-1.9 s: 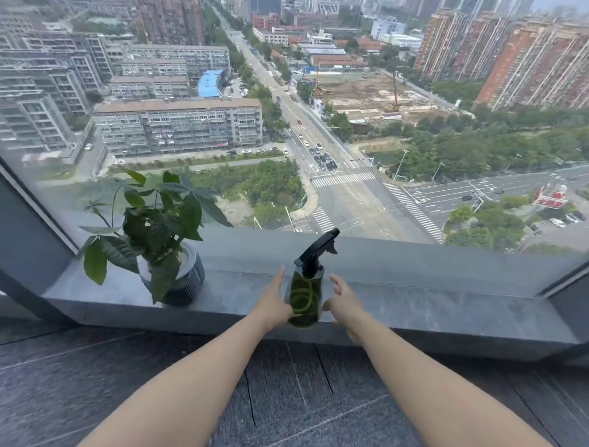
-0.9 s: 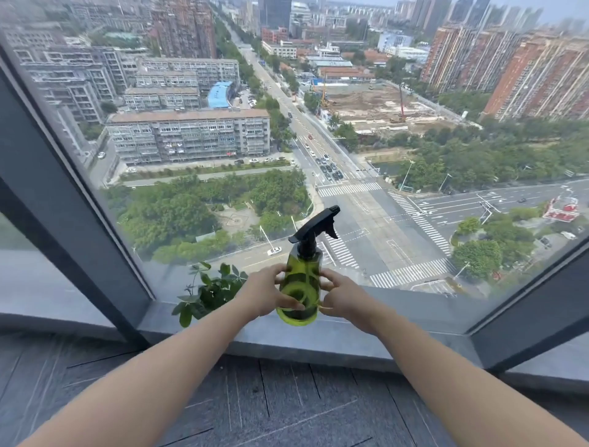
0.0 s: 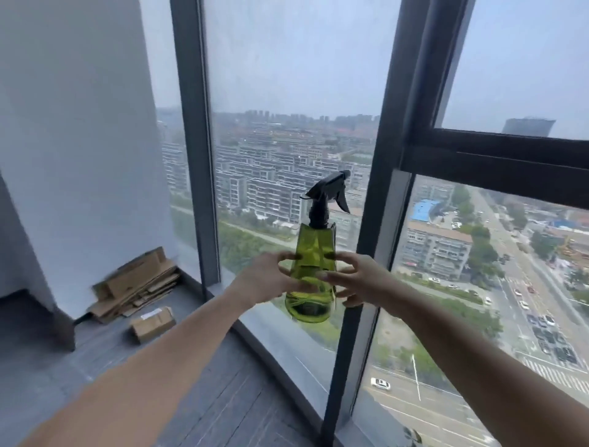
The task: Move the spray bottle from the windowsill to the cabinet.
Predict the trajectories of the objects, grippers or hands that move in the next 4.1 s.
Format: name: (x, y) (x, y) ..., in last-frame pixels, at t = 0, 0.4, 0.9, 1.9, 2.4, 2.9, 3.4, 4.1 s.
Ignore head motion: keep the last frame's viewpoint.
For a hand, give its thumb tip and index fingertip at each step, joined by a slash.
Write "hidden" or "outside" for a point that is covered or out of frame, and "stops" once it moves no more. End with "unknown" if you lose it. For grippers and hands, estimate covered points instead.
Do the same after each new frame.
green spray bottle: (314, 260) (127, 222) outside outside outside hidden hidden hidden
left hand: (319, 289)/(307, 258) (132, 243)/(124, 225) outside outside outside unknown
right hand: (318, 274)/(321, 257) (124, 230)/(136, 219) outside outside outside unknown

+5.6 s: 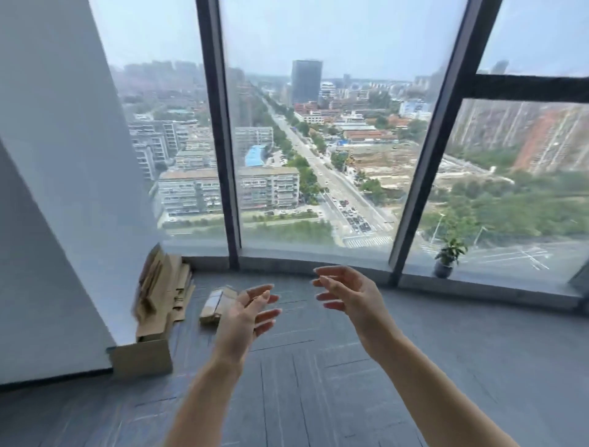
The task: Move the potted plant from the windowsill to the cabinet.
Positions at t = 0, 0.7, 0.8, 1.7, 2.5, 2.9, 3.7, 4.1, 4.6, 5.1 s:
potted plant: (447, 258) (447, 258) (447, 258) (447, 258) (446, 260) (450, 255) (493, 165) (479, 141) (408, 165) (301, 214)
left hand: (268, 296)/(274, 290) (492, 184)/(495, 185) (501, 179)/(504, 180) (467, 202)/(468, 203) (439, 269)/(440, 266) (449, 267)/(446, 265) (490, 183)/(486, 176) (484, 158)/(465, 151) (416, 190)/(387, 183) (319, 240)/(287, 242)
right hand: (322, 281)/(317, 275) (525, 191)/(521, 191) (532, 183)/(528, 183) (491, 202)/(489, 201) (451, 269)/(447, 267) (456, 263)/(451, 263) (494, 182)/(490, 178) (479, 161)/(472, 158) (413, 190)/(406, 182) (316, 240)/(301, 233)

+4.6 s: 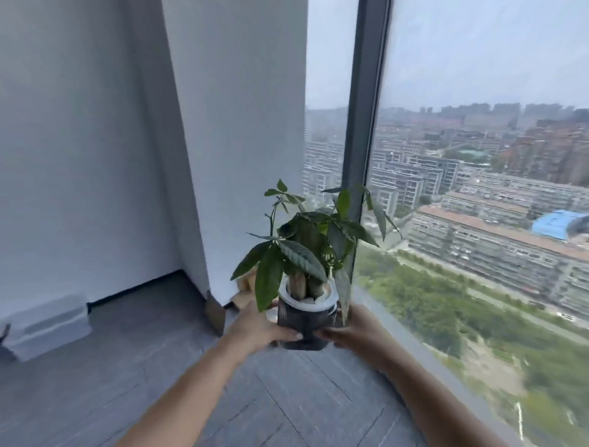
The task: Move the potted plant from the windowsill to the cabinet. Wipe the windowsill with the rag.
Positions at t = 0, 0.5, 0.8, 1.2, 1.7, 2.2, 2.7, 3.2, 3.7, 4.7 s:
potted plant: (307, 281) (75, 232) outside outside outside outside outside outside stops
left hand: (307, 335)/(288, 291) (94, 268)/(69, 248) outside outside outside outside outside outside outside outside
right hand: (316, 336)/(316, 312) (101, 269)/(96, 253) outside outside outside outside outside outside outside outside

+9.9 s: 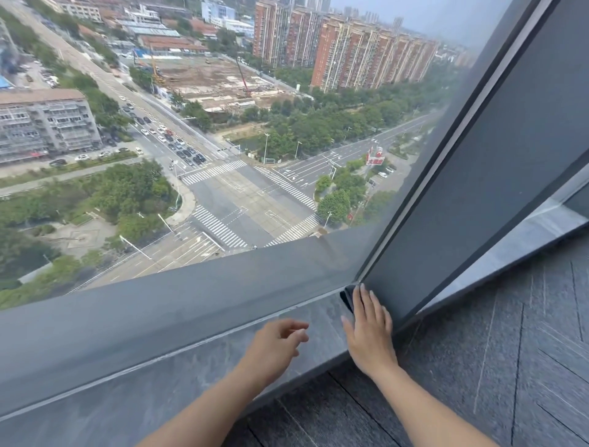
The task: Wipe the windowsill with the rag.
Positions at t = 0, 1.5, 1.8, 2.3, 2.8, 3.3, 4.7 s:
dark gray rag: (351, 299) (25, 440) (56, 422) outside outside hidden outside
left hand: (303, 328)/(311, 325) outside/(58, 396) outside/(106, 424) outside outside outside outside
right hand: (345, 316)/(358, 289) (93, 399)/(66, 405) (123, 407)/(133, 388) outside outside outside outside

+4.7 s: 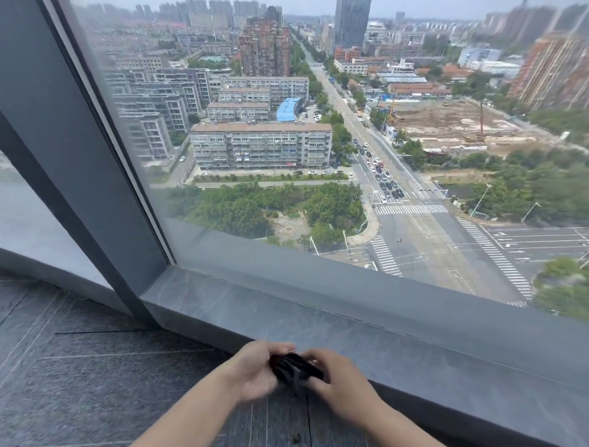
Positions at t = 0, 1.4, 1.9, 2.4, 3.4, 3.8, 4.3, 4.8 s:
dark gray rag: (295, 369) (571, 411) outside outside outside (457, 376) (382, 352) (280, 320)
left hand: (288, 354)/(303, 356) (562, 390)/(564, 393) outside outside (541, 400)/(562, 407) (453, 363)/(460, 342) (405, 364)/(402, 335) (292, 335)/(297, 313)
right hand: (303, 381)/(293, 362) (577, 405)/(543, 398) outside outside (576, 410)/outside (418, 371)/(441, 354) (453, 352)/(423, 342) (326, 351)/(330, 358)

